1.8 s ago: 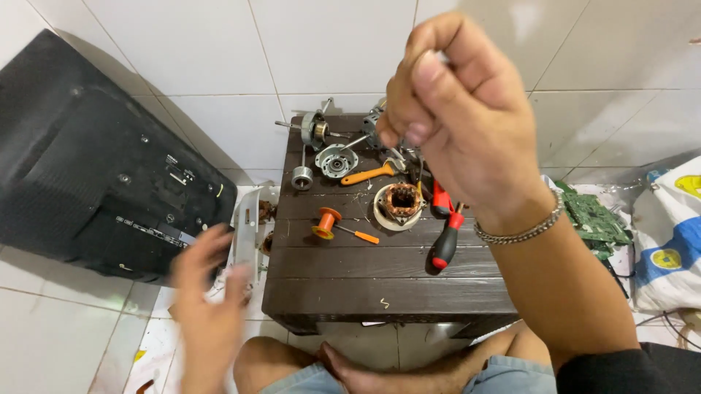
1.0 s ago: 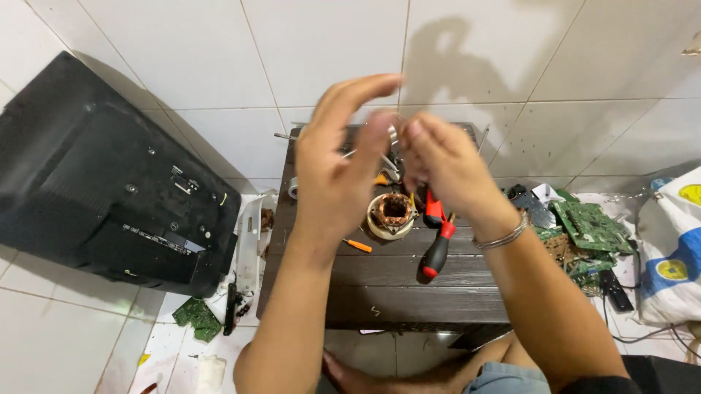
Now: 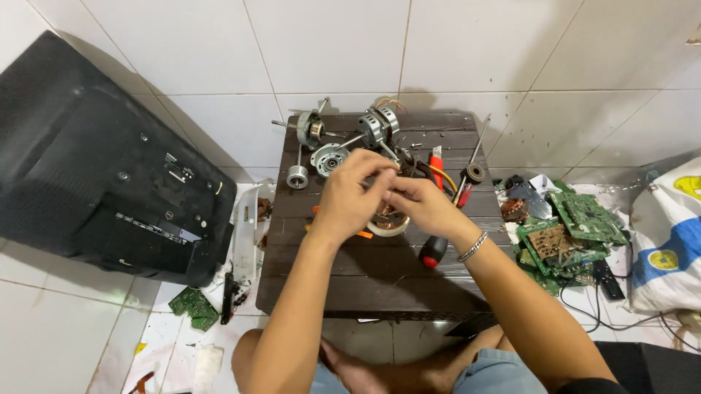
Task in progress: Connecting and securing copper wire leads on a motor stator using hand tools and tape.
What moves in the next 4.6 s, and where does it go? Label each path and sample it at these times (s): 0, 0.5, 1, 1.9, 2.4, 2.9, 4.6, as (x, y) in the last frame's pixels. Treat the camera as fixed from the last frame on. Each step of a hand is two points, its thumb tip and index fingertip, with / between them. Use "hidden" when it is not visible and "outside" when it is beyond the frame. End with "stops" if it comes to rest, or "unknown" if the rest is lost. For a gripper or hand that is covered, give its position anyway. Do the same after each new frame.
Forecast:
copper-wound motor stator: (388, 213) (382, 209) (384, 203) (366, 188) (369, 189) (369, 189) (354, 191)
orange wire spool: (313, 219) (306, 203) (298, 207) stops
thin copper wire: (392, 188) (368, 194) (374, 195) (398, 202) (402, 214) (407, 194) hidden
left hand: (387, 170)/(389, 164) (379, 226)/(365, 203) (405, 223)/(376, 194) (393, 210)/(364, 174) (394, 209)/(366, 173) (399, 210)/(370, 172) (376, 211)/(353, 168)
right hand: (386, 197)/(379, 198) (374, 176)/(367, 179) (384, 179)/(377, 183) (427, 192)/(417, 190) (423, 197)/(414, 198) (424, 177)/(414, 178) (651, 123)/(650, 121)

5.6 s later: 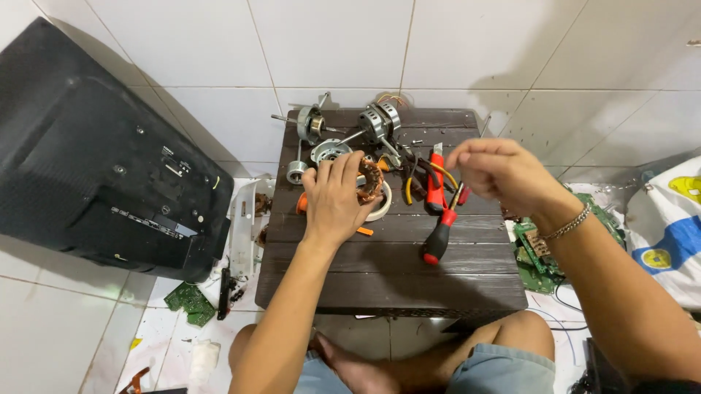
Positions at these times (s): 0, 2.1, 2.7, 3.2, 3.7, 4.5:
copper-wound motor stator: (367, 181) (334, 136) (352, 120) (320, 124) (330, 128) (370, 159)
left hand: (378, 198)/(359, 152) (345, 138)/(323, 109) (369, 125)/(341, 89) (336, 135)/(309, 101) (353, 143)/(316, 105) (392, 170)/(361, 134)
right hand: (466, 157)/(456, 169) (616, 209)/(631, 214) (405, 221)/(402, 210) (659, 236)/(669, 235) (646, 195)/(670, 173) (398, 192)/(384, 194)

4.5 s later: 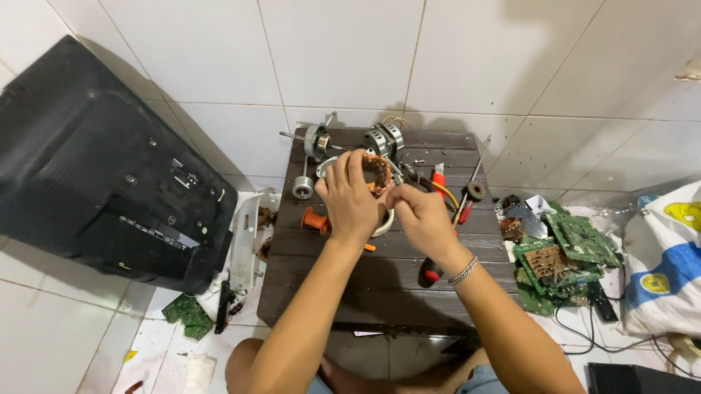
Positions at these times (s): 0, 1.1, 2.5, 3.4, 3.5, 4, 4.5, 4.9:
copper-wound motor stator: (373, 175) (378, 210) (382, 216) stops
thin copper wire: (388, 201) (395, 213) (382, 207) (395, 223) (408, 227) (391, 188) (400, 190) (386, 188)
left hand: (395, 186)/(365, 151) (394, 215)/(381, 194) (371, 191)/(390, 169) (360, 180)/(370, 201) (362, 180)/(372, 200) (386, 191)/(394, 212) (360, 182)/(370, 205) (369, 185)/(378, 195)
right hand: (402, 207)/(388, 209) (403, 212)/(395, 216) (384, 219)/(388, 224) (411, 239)/(405, 236) (429, 240)/(424, 239) (401, 188)/(396, 185) (425, 191)/(418, 183) (397, 198)/(389, 188)

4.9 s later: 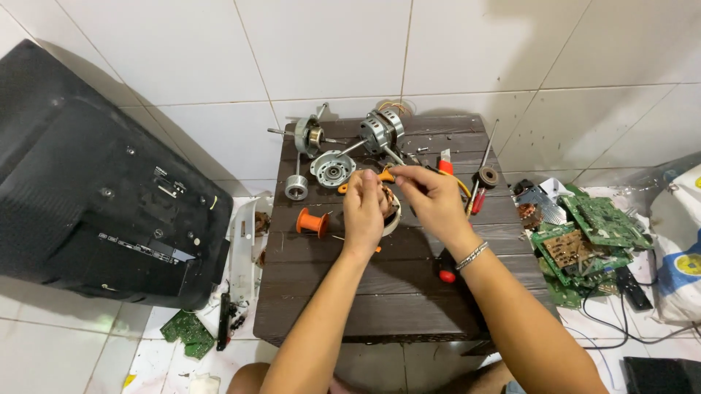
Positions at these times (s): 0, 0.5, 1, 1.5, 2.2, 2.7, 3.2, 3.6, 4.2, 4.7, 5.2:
thin copper wire: (386, 175) (386, 200) (406, 216) (398, 183) (416, 184) (389, 180) (397, 176) (381, 198) (409, 191) (411, 183) (378, 184)
left hand: (366, 173)/(377, 184) (345, 171)/(364, 191) (371, 176)/(388, 199) (387, 177)/(402, 199) (368, 173)/(382, 192) (373, 171)/(388, 203) (402, 180)/(388, 178) (360, 171)/(388, 183) (385, 176)/(407, 193) (368, 169)/(377, 210) (371, 171)/(395, 171)
right hand: (399, 185)/(390, 175) (416, 214)/(406, 208) (444, 230)/(436, 234) (412, 191)/(416, 191) (445, 195)/(440, 189) (401, 191)/(393, 181) (402, 188)/(397, 187) (397, 210)/(389, 208) (424, 204)/(422, 201) (439, 193)/(436, 187) (387, 200)/(377, 189)

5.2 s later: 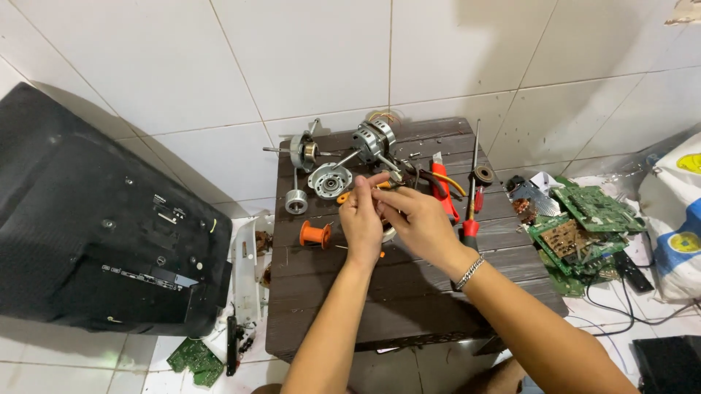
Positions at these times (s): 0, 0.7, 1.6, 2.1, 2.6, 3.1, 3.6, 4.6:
thin copper wire: (372, 190) (401, 218) (390, 182) (394, 218) (397, 190) (387, 189) (418, 190) (375, 193)
left hand: (364, 178)/(387, 177) (344, 175)/(369, 197) (372, 179)/(377, 190) (341, 176)/(363, 200) (383, 185)/(392, 220) (379, 185)/(392, 183) (374, 178)/(395, 194) (368, 179)/(394, 180)
right hand: (382, 205)/(371, 195) (437, 231)/(434, 235) (408, 185)/(403, 177) (435, 233)/(425, 235) (411, 197)/(413, 188) (392, 202)/(382, 196) (450, 207)/(447, 202) (388, 205)/(376, 197)

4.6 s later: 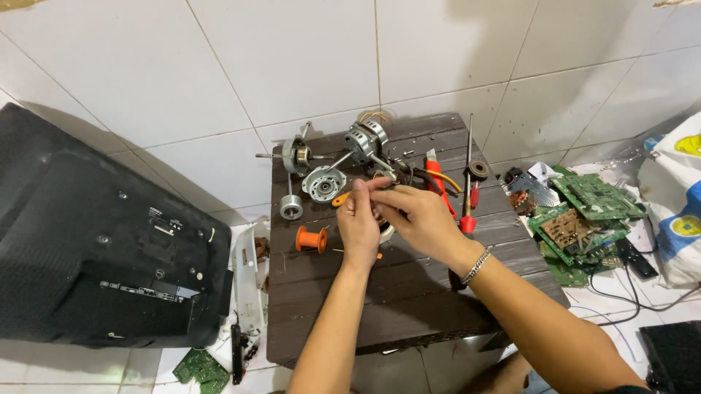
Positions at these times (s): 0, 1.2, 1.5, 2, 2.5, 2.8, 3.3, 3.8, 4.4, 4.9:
thin copper wire: (369, 195) (395, 183) (397, 183) (393, 190) (321, 198) (401, 193) (394, 183) (378, 199) (324, 204) (402, 202)
left hand: (361, 181)/(388, 181) (387, 186)/(398, 217) (354, 181)/(367, 215) (391, 188)/(392, 182) (328, 182)/(350, 209) (389, 190)/(408, 197) (368, 185)/(379, 216) (374, 186)/(392, 186) (331, 183)/(355, 207) (400, 193)/(397, 217)
right hand: (383, 206)/(370, 199) (407, 187)/(406, 186) (429, 189)/(422, 182) (398, 200)/(391, 194) (425, 211)/(417, 207) (416, 193)/(413, 190) (419, 183)/(412, 178) (387, 211)/(376, 202) (385, 222)/(378, 218) (410, 206)/(407, 204)

